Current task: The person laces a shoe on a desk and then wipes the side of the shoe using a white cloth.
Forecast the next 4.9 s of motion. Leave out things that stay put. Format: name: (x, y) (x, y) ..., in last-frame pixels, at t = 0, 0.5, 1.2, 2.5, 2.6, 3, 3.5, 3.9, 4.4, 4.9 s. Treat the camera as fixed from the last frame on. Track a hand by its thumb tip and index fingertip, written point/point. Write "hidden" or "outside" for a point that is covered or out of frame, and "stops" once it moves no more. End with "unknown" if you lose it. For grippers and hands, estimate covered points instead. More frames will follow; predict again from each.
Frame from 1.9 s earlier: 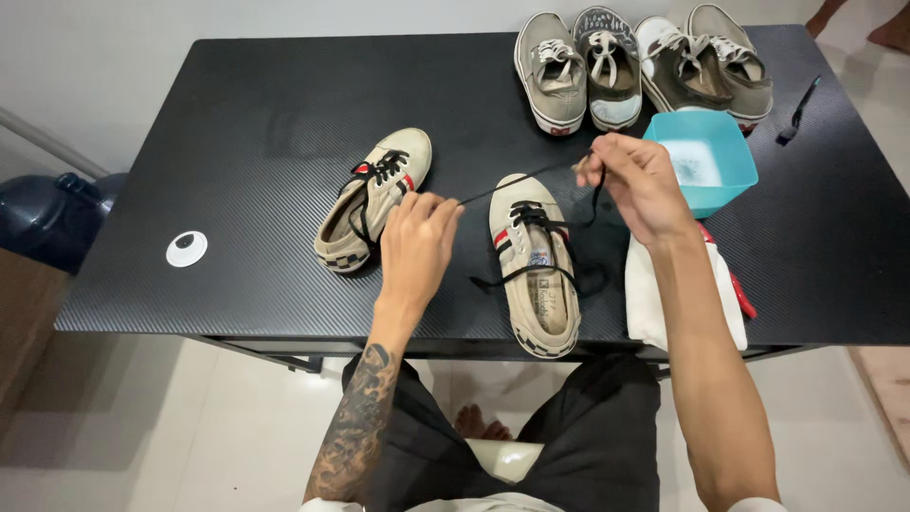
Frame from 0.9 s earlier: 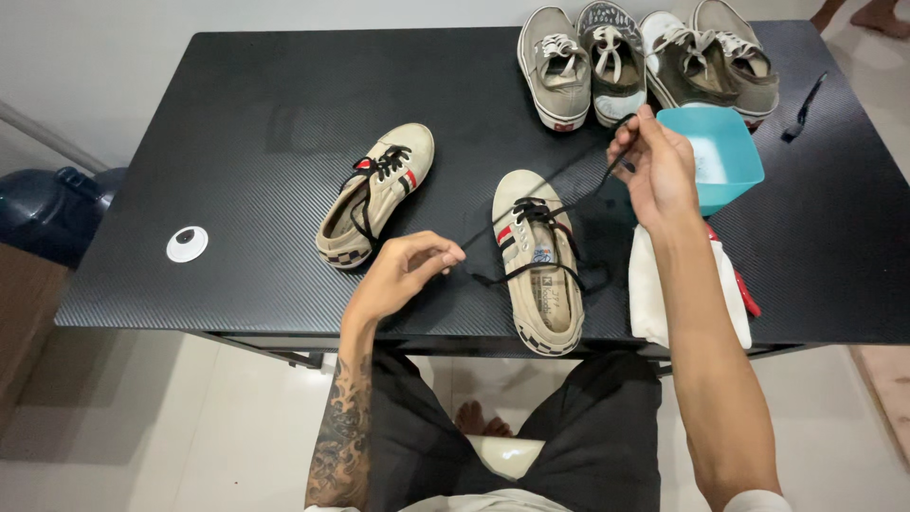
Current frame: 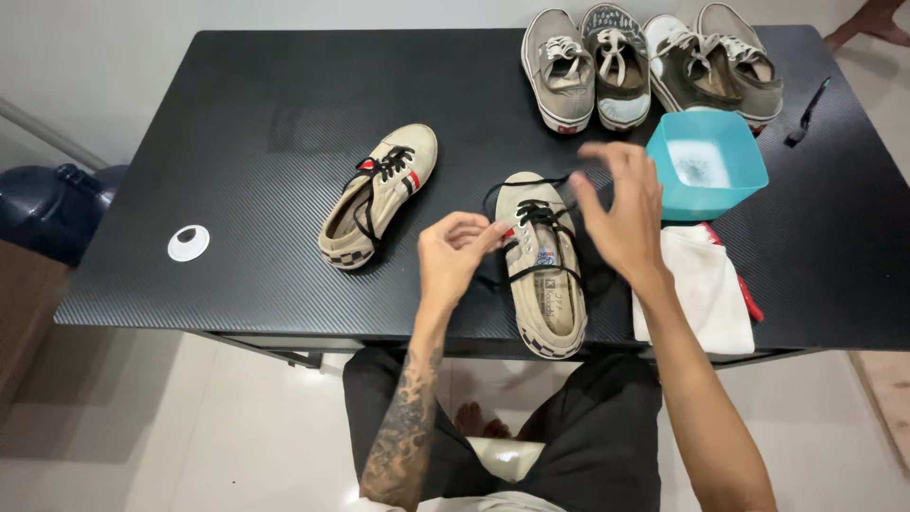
black shoelace: (537, 213) (532, 212) (534, 210) (555, 215) stops
left hand: (508, 226)/(492, 221) (515, 228)/(496, 220) (528, 224)/(500, 205) (506, 178)/(483, 151) (507, 179)/(486, 151) (501, 181)/(482, 155) (533, 200)/(526, 168) (515, 230)/(511, 215) (492, 241)/(487, 228) (517, 188)/(515, 221)
right hand: (575, 179)/(582, 149) (541, 243)/(537, 234) (541, 240)/(531, 232) (627, 238)/(634, 201) (589, 233)/(586, 225) (577, 235)/(581, 234) (576, 245)/(574, 236) (573, 234)/(576, 236) (576, 230)/(579, 235) (599, 247)/(605, 248)

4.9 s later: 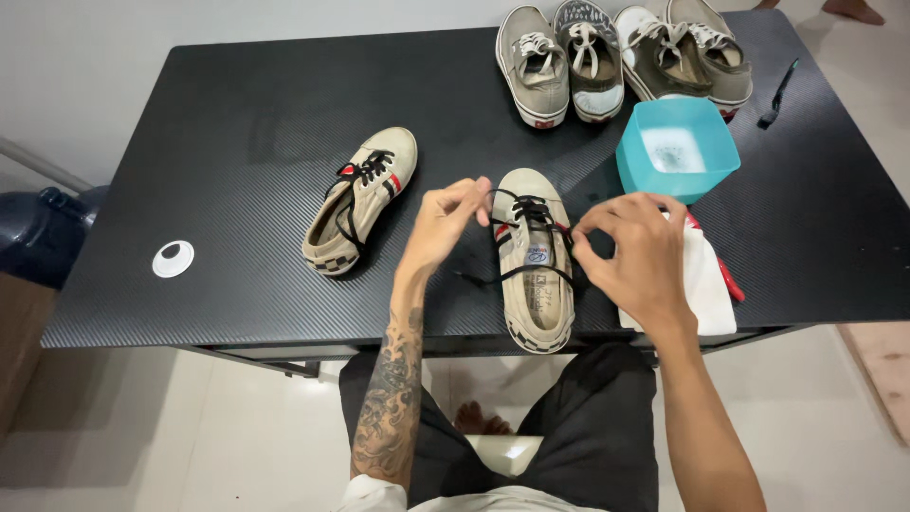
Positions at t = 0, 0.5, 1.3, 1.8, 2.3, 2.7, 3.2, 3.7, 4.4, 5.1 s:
black shoelace: (530, 212) (530, 211) (532, 214) (536, 218) (535, 219) (553, 231) (567, 230) (556, 230) (533, 210) (533, 214)
left hand: (493, 185)/(494, 218) (505, 201)/(507, 222) (532, 247)/(507, 209) (522, 246)/(510, 211) (512, 246)/(514, 218) (531, 231)/(542, 224) (554, 206)/(557, 195) (557, 245)/(567, 224) (473, 139)/(470, 124) (471, 219)/(479, 210)
right hand: (577, 238)/(583, 239) (601, 232)/(603, 204) (572, 240)/(575, 244) (642, 238)/(642, 243) (665, 217)/(656, 219) (670, 199)/(673, 228) (635, 213)/(643, 180) (585, 204)/(580, 191) (584, 221)/(581, 198) (604, 211)/(591, 200)

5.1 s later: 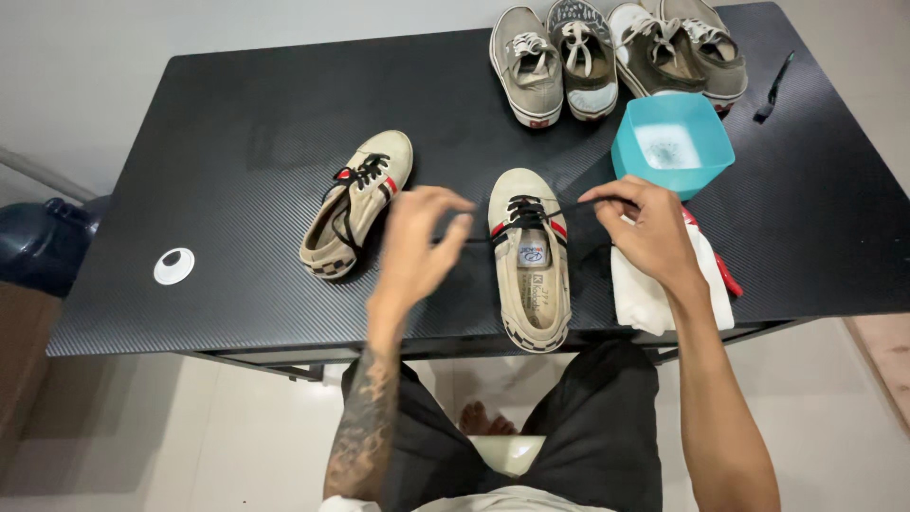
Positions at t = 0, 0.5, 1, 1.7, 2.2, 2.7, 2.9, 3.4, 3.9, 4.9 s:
left hand: (464, 220)/(472, 210) (532, 175)/(550, 206) (506, 159)/(524, 175) (478, 158)/(484, 160) (524, 166)/(521, 185) (496, 139)/(495, 162) (511, 164)/(481, 148) (549, 243)/(544, 239) (536, 240)/(540, 239) (485, 250)/(475, 257)
right hand: (598, 208)/(584, 198) (576, 183)/(558, 174) (579, 184)/(567, 178) (576, 181)/(573, 174) (563, 191)/(563, 188) (577, 219)/(579, 211) (571, 225)/(578, 215) (566, 222)/(575, 208) (557, 228)/(565, 212) (582, 195)/(581, 194)

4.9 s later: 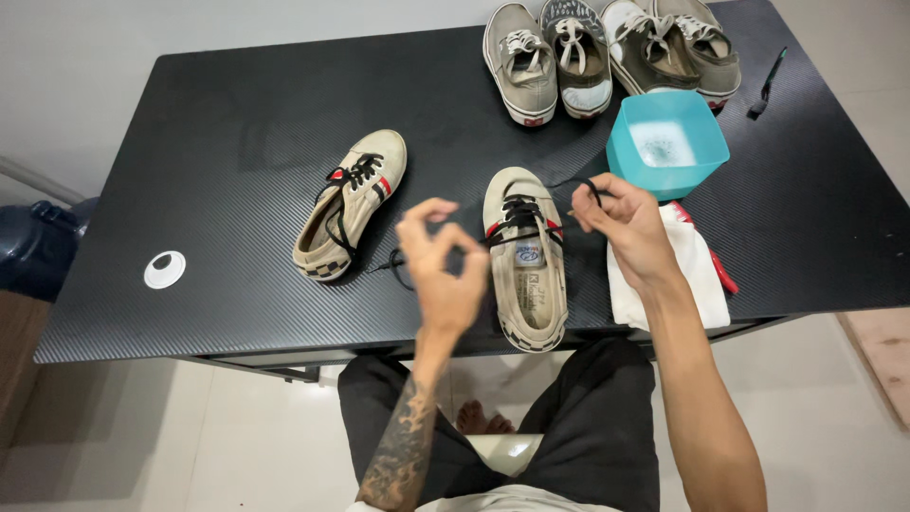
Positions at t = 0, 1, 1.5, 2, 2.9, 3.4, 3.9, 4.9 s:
left hand: (480, 251)/(470, 259) (452, 245)/(450, 259) (505, 235)/(500, 222) (508, 237)/(505, 237) (439, 238)/(435, 242) (419, 264)/(424, 285) (503, 233)/(503, 226) (473, 207)/(467, 228)
right hand: (577, 195)/(576, 194) (573, 214)/(584, 234) (571, 222)/(576, 209) (550, 252)/(580, 230) (539, 254)/(552, 230) (539, 256)/(553, 222) (540, 260)/(540, 215) (541, 203)/(517, 211)

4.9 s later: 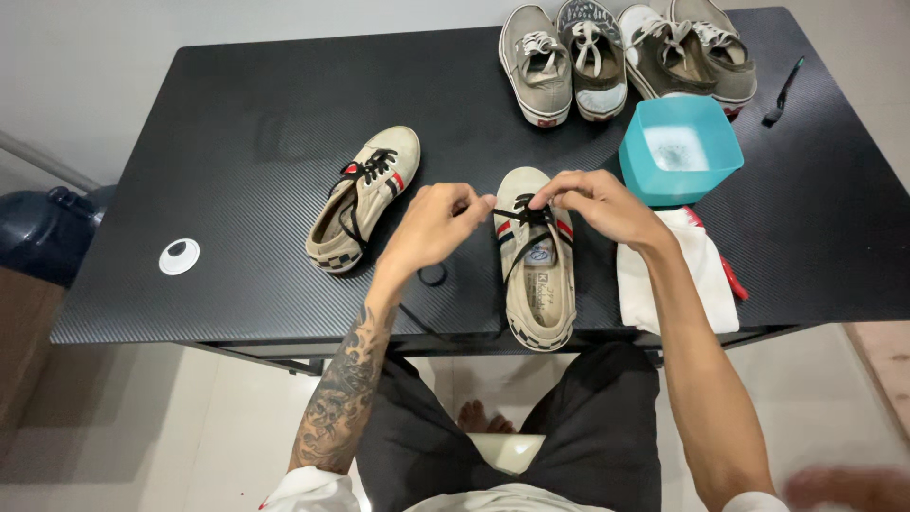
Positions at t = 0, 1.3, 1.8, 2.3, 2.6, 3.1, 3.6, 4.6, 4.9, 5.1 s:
left hand: (488, 202)/(481, 223) (492, 184)/(494, 183) (463, 200)/(464, 194) (507, 194)/(509, 194) (468, 198)/(471, 192) (476, 232)/(480, 232) (483, 237)/(486, 223) (518, 227)/(506, 224) (512, 222)/(504, 214) (502, 189)/(493, 185)
right hand: (556, 200)/(531, 208) (520, 173)/(517, 196) (563, 163)/(558, 161) (520, 210)/(511, 200) (558, 168)/(554, 166) (610, 110)/(607, 109) (590, 120)/(583, 123) (531, 242)/(529, 234) (532, 240)/(532, 239) (538, 239)/(537, 237)

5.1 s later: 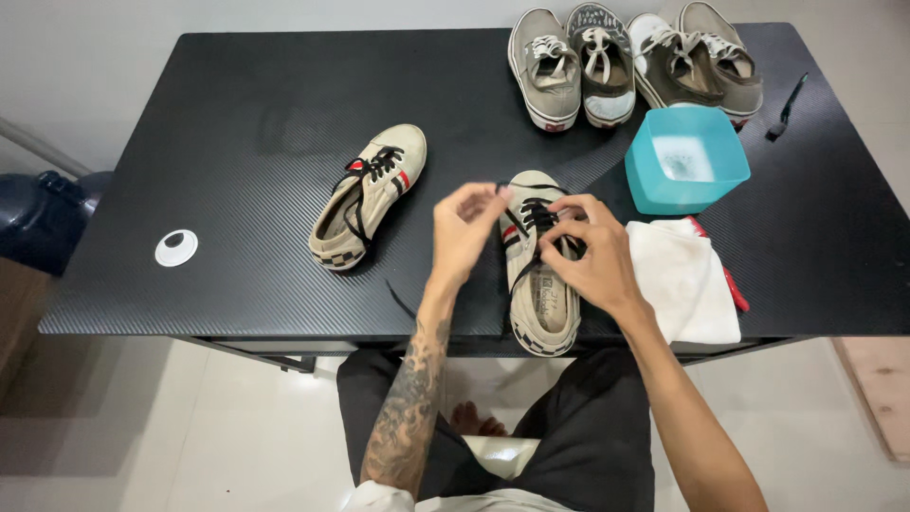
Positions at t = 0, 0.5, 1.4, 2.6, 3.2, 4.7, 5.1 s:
left hand: (511, 193)/(501, 189) (514, 162)/(515, 159) (432, 140)/(441, 127) (478, 183)/(466, 148) (472, 188)/(480, 185) (485, 201)/(488, 195) (459, 199)/(467, 186)
right hand: (545, 244)/(545, 243) (552, 242)/(550, 243) (556, 243)/(554, 241) (647, 249)/(642, 251) (558, 235)/(560, 238) (599, 249)/(608, 248) (613, 248)/(614, 248)

